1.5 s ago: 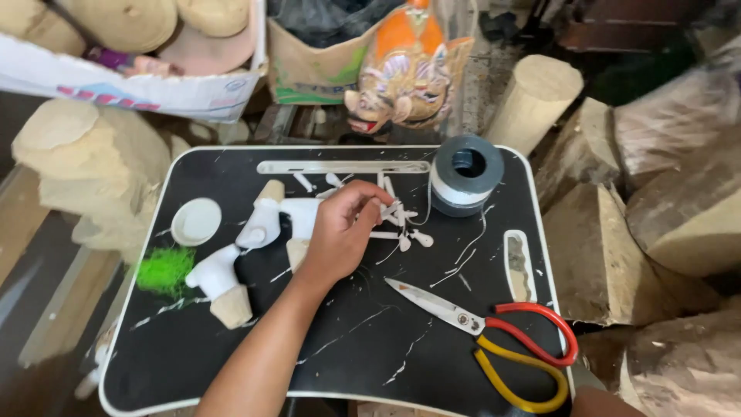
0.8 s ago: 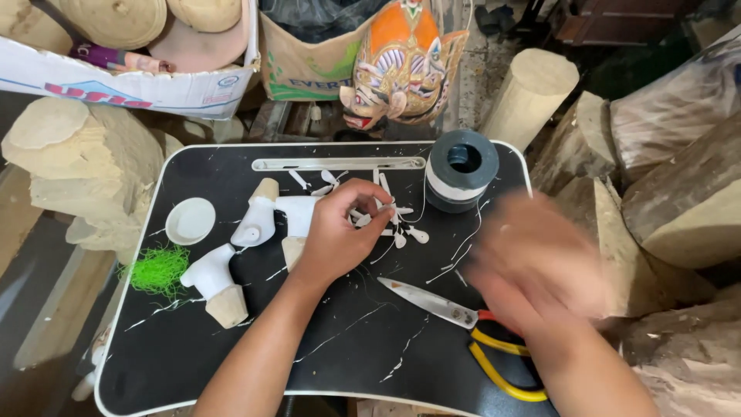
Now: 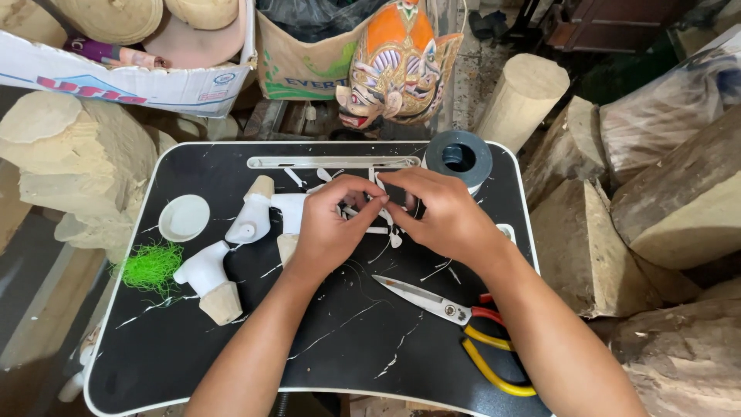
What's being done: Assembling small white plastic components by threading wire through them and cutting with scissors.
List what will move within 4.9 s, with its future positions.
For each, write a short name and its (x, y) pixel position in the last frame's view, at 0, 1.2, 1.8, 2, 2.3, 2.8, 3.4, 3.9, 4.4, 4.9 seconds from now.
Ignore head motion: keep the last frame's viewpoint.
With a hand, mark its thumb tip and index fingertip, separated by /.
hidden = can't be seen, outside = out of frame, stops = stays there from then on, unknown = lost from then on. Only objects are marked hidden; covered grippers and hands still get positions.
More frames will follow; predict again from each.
thin white string: (387, 205) (390, 210) (398, 216) (395, 207) (390, 200) (380, 198) (378, 191) (383, 195) stops
small white puppet arm piece: (393, 232) (396, 228) (393, 225) (393, 226) (381, 211) (375, 214) (385, 215) (387, 217) (386, 214) (374, 233)
left hand: (385, 199)/(384, 191) (390, 207)/(390, 197) (398, 210)/(395, 202) (399, 211)/(395, 204) (396, 210)/(385, 192) (373, 193)/(385, 198) (380, 195)/(378, 193) (382, 198)/(384, 199) (380, 193)/(384, 192) (380, 194)/(383, 188)
right hand: (391, 204)/(378, 182) (386, 191)/(384, 185) (385, 186)/(387, 183) (387, 187)/(389, 184) (389, 186)/(393, 180) (376, 209)/(375, 206) (388, 199)/(381, 194) (393, 195)/(385, 182) (394, 193)/(387, 182) (392, 190)/(393, 184)

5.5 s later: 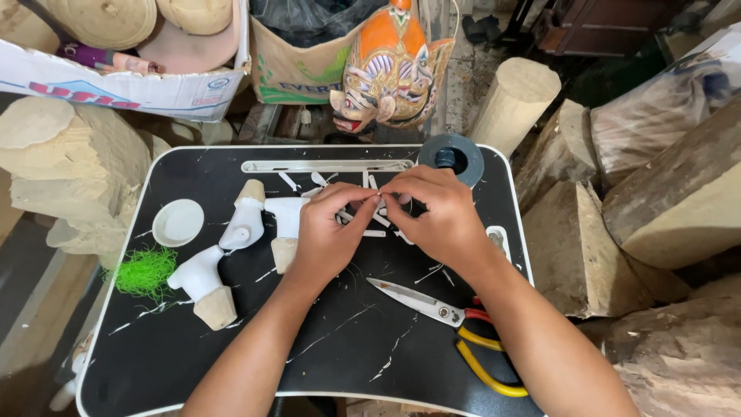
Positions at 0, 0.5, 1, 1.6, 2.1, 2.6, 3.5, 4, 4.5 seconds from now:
small white puppet arm piece: (379, 218) (377, 220) (364, 232) (377, 218) (379, 217) (378, 216) (379, 220) (371, 235) (394, 232)
left hand: (376, 198)/(381, 193) (376, 199)/(378, 197) (373, 197)/(374, 195) (374, 193)/(375, 193) (373, 194)/(377, 195) (373, 195)/(376, 197) (377, 200)/(372, 191) (383, 210)/(380, 189) (388, 212)/(390, 201)
right hand: (386, 195)/(384, 195) (386, 197)/(384, 198) (385, 195)/(379, 196) (384, 191)/(383, 193) (381, 192)/(381, 192) (381, 199)/(380, 198) (384, 198)/(376, 189) (375, 202)/(372, 179) (381, 195)/(383, 173)

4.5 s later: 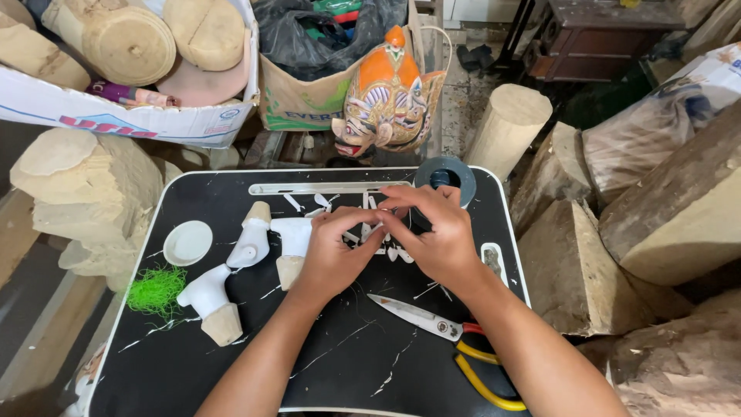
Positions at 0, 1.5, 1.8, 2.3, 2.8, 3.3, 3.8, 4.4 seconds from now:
small white puppet arm piece: (391, 247) (385, 240) (387, 239) (391, 243) (393, 248) (394, 241) (380, 243) (373, 250)
left hand: (386, 229)/(387, 218) (385, 223)/(382, 223) (386, 224)/(382, 218) (388, 229)/(379, 222) (386, 230)/(381, 219) (389, 231)/(386, 229) (369, 219)/(379, 214) (376, 218)/(376, 214)
right hand: (378, 213)/(379, 191) (379, 216)/(378, 211) (384, 213)/(385, 207) (386, 208)/(383, 203) (388, 206)/(387, 201) (386, 211)/(384, 205) (378, 228)/(373, 228) (384, 227)/(380, 227)

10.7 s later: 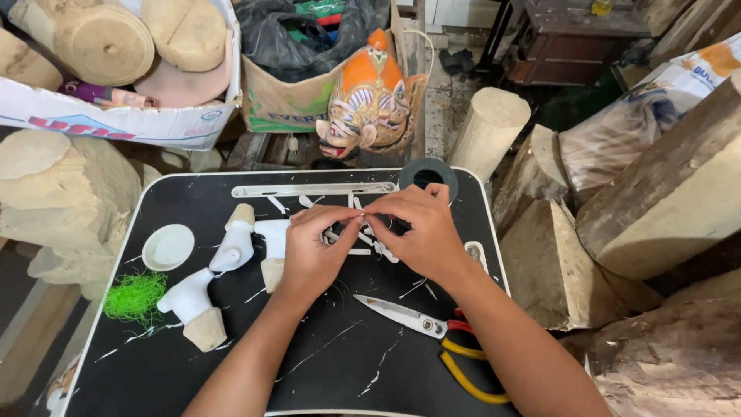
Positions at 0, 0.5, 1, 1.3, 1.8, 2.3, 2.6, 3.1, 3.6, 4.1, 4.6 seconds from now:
small white puppet arm piece: (379, 242) (374, 245) (376, 244) (379, 245) (379, 245) (377, 246) (372, 247) (370, 252) (356, 255) (358, 254) (351, 255)

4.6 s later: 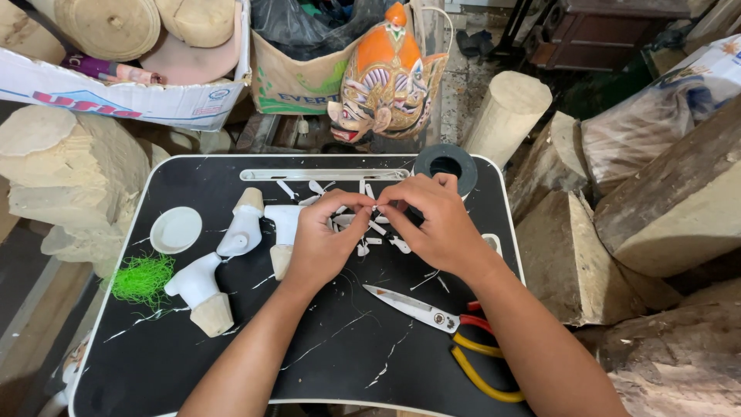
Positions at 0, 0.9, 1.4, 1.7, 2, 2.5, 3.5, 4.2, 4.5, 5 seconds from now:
small white puppet arm piece: (362, 244) (363, 245) (356, 247) (361, 247) (362, 248) (359, 248) (359, 246) (385, 250) (394, 239) (372, 225)
left hand: (370, 210)/(376, 202) (373, 208)/(373, 205) (371, 211)/(375, 204) (374, 211)/(374, 207) (372, 210)/(374, 207) (370, 209)/(373, 204) (374, 210)/(378, 210) (385, 233)/(387, 198) (384, 222)/(381, 198) (374, 210)/(351, 175)
right hand: (382, 207)/(377, 204) (383, 205)/(377, 203) (382, 206)/(376, 204) (384, 206)/(378, 205) (385, 206)/(376, 206) (380, 212)/(372, 198) (385, 209)/(386, 208) (389, 200)/(389, 197) (390, 203)/(391, 182) (388, 200)/(383, 197)

